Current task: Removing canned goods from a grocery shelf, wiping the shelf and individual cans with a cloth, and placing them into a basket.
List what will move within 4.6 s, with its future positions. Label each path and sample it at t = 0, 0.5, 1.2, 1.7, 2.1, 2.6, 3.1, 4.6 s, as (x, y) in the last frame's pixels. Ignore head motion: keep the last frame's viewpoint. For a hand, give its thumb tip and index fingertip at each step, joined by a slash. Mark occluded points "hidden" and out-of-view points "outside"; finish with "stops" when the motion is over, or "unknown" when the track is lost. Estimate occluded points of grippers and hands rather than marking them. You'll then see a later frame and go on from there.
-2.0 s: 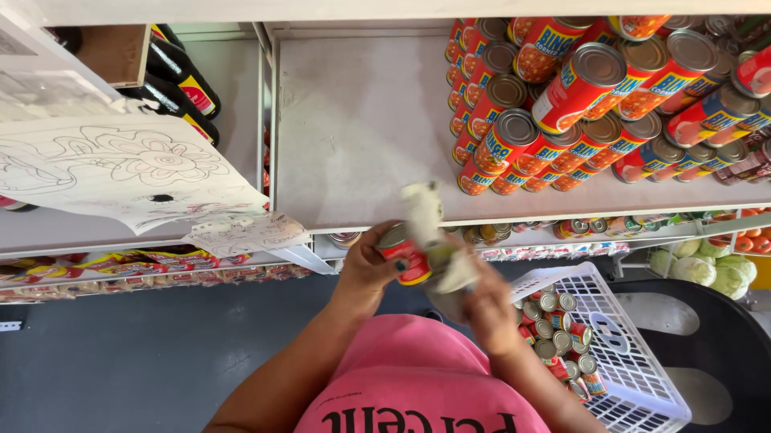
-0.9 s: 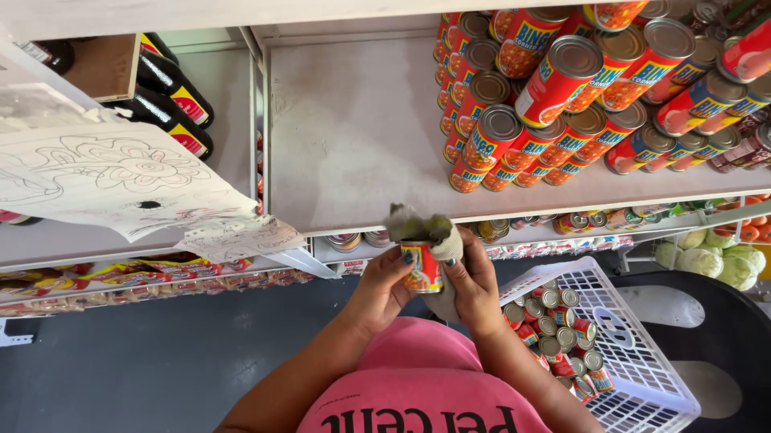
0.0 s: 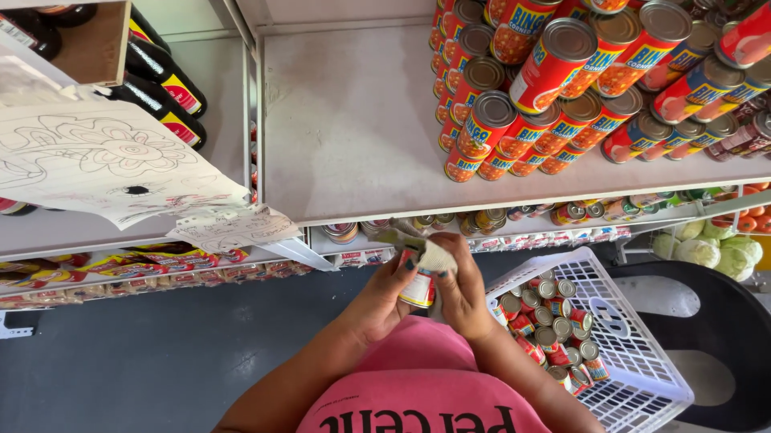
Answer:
grey-green wiping cloth: (426, 253) (438, 235) (430, 245) (451, 263) (400, 243) (426, 253) (435, 265) (429, 266)
small red Bingo can: (417, 284) (422, 267) (410, 255) (401, 246) (405, 260) (411, 280) (409, 270) (398, 272)
left hand: (413, 259)/(427, 255) (408, 245)/(422, 255) (393, 237)/(419, 248) (395, 240)/(399, 228) (430, 283)/(420, 235) (424, 291)/(417, 257) (426, 286)/(425, 244) (433, 280)/(427, 249)
right hand: (440, 267)/(426, 238) (455, 261)/(436, 252) (448, 290)/(431, 263) (472, 272)/(455, 256) (415, 287)/(401, 244) (425, 287)/(418, 230) (435, 256)/(426, 230) (412, 289)/(415, 223)

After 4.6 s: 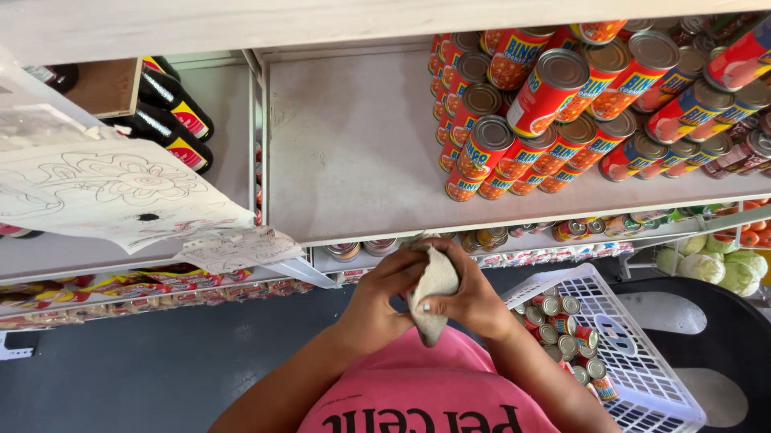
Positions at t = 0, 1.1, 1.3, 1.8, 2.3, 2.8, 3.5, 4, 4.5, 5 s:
grey-green wiping cloth: (434, 289) (390, 255) (387, 253) (391, 238) (393, 242) (429, 226) (384, 245) (353, 290) (355, 283) (347, 304)
small red Bingo can: (404, 295) hidden hidden hidden (374, 237) (407, 223) (374, 251) (362, 257) (339, 279) (338, 291)
left hand: (439, 303)/(432, 272) (371, 290)/(374, 239) (411, 276)/(407, 239) (395, 233)/(400, 202) (359, 216)/(395, 205) (403, 236)/(411, 193) (367, 240)/(368, 207) (362, 277)/(363, 216) (337, 289)/(342, 227) (335, 314)/(350, 247)
right hand: (418, 312)/(419, 245) (391, 288)/(391, 218) (383, 297)/(368, 229) (386, 293)/(387, 229) (389, 298)/(390, 235) (408, 247)/(423, 212) (385, 295)/(391, 225) (364, 328)/(367, 273) (339, 319)/(347, 230) (344, 330)/(372, 226)

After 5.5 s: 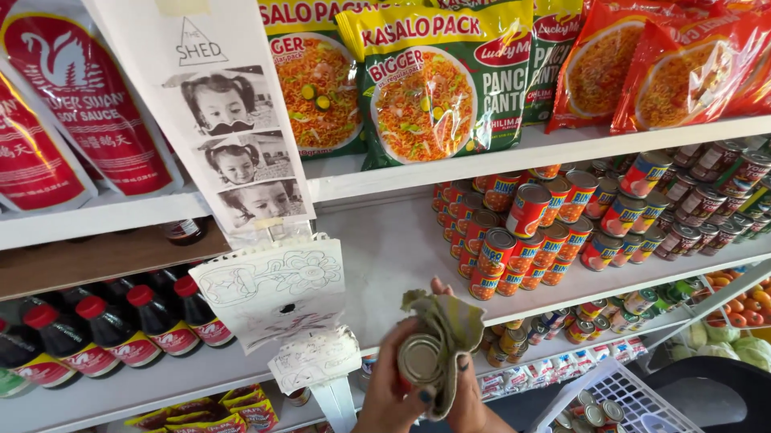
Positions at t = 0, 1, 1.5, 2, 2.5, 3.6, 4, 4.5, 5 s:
grey-green wiping cloth: (448, 337) (475, 334) (450, 318) (422, 296) (387, 271) (455, 313) outside outside outside
small red Bingo can: (422, 360) (419, 322) (394, 292) (390, 271) (356, 241) stops
left hand: (424, 384)/(417, 324) (435, 346)/(415, 296) (411, 300)/(381, 273) (398, 285)/(378, 257) (353, 254)/(340, 237) (469, 340)/(456, 303) (567, 432)/(552, 373) outside outside
right hand: (455, 361)/(447, 296) (492, 343)/(477, 326) (439, 303)/(426, 266) (396, 285)/(395, 251) (362, 250)/(363, 234) (463, 312)/(453, 295) outside/(581, 418) outside outside

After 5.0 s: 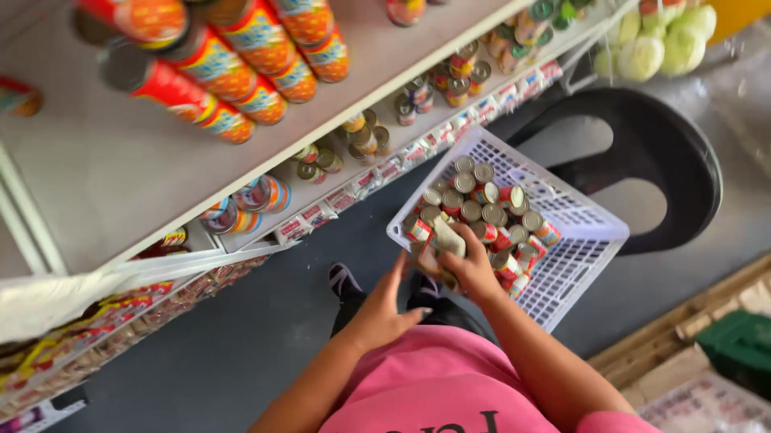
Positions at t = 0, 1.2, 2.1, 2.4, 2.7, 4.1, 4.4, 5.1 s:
grey-green wiping cloth: (445, 243) (403, 369) (438, 395) (413, 389) (429, 330) (377, 323) (392, 186) (376, 265)
small red Bingo can: (431, 262) (378, 350) (406, 374) (392, 354) (370, 332) (351, 290) (360, 291) (339, 288)
left hand: (418, 314)/(402, 255) (410, 379)/(378, 315) (425, 407)/(415, 332) (424, 388)/(405, 316) (406, 369)/(384, 311) (358, 311)/(348, 244) (343, 302)/(354, 246) (289, 271)/(318, 238)
right hand: (443, 258)/(446, 230) (411, 430)/(406, 381) outside/(437, 381) outside/(390, 396) (447, 339)/(439, 321) (372, 340)/(362, 246) (420, 236)/(407, 200) (373, 278)/(364, 224)

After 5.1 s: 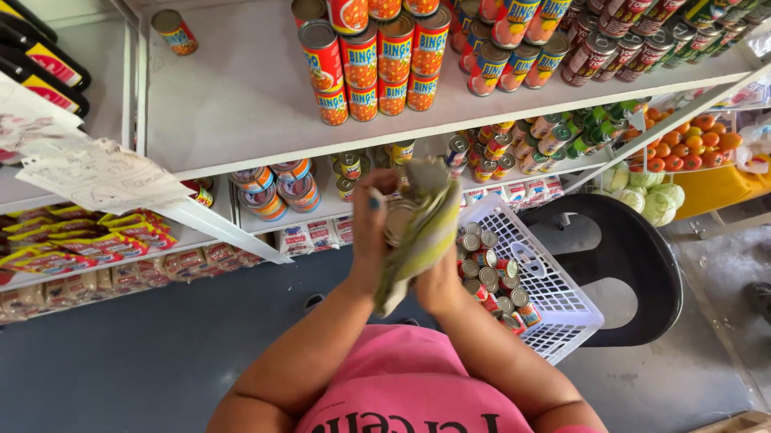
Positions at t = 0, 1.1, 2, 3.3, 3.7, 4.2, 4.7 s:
grey-green wiping cloth: (424, 229) (431, 242) (444, 255) (410, 261) (403, 254) (405, 248) (398, 254)
small red Bingo can: (402, 223) (405, 243) (410, 251) (382, 245) (380, 252) (374, 244) (377, 243)
left hand: (375, 193)/(401, 182) (363, 179)/(389, 184) (427, 298)/(423, 183) (378, 214)/(385, 218) (378, 217)/(378, 221) (368, 214)/(368, 215) (367, 214)/(369, 221)
right hand: (419, 237)/(427, 194) (390, 243)/(412, 198) (433, 217)/(429, 209) (404, 263)/(405, 219) (400, 249)/(410, 231) (408, 244)/(403, 231) (391, 267)/(398, 217)

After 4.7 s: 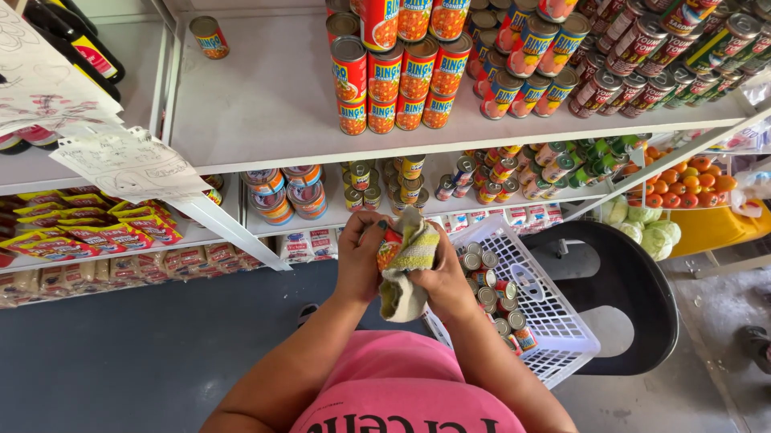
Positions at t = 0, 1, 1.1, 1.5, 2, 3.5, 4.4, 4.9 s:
grey-green wiping cloth: (410, 262) (422, 268) (428, 254) (455, 244) (444, 246) (262, 145) (254, 120) (317, 174)
small red Bingo can: (389, 250) (395, 254) (396, 243) (389, 248) hidden (199, 75) (207, 54) (202, 28)
left hand: (382, 221)/(383, 228) (396, 218)/(400, 220) (391, 216)/(395, 220) (384, 217)/(389, 224) (456, 266)/(457, 261) (230, 78)/(194, 78) (234, 64)/(199, 55) (292, 122)/(272, 94)
right hand: (402, 274)/(411, 227) (405, 281)/(421, 219) (422, 261)/(438, 215) (464, 245)/(466, 219) (439, 233)/(435, 188) (234, 109)/(224, 78) (229, 89)/(226, 50) (322, 156)/(344, 151)

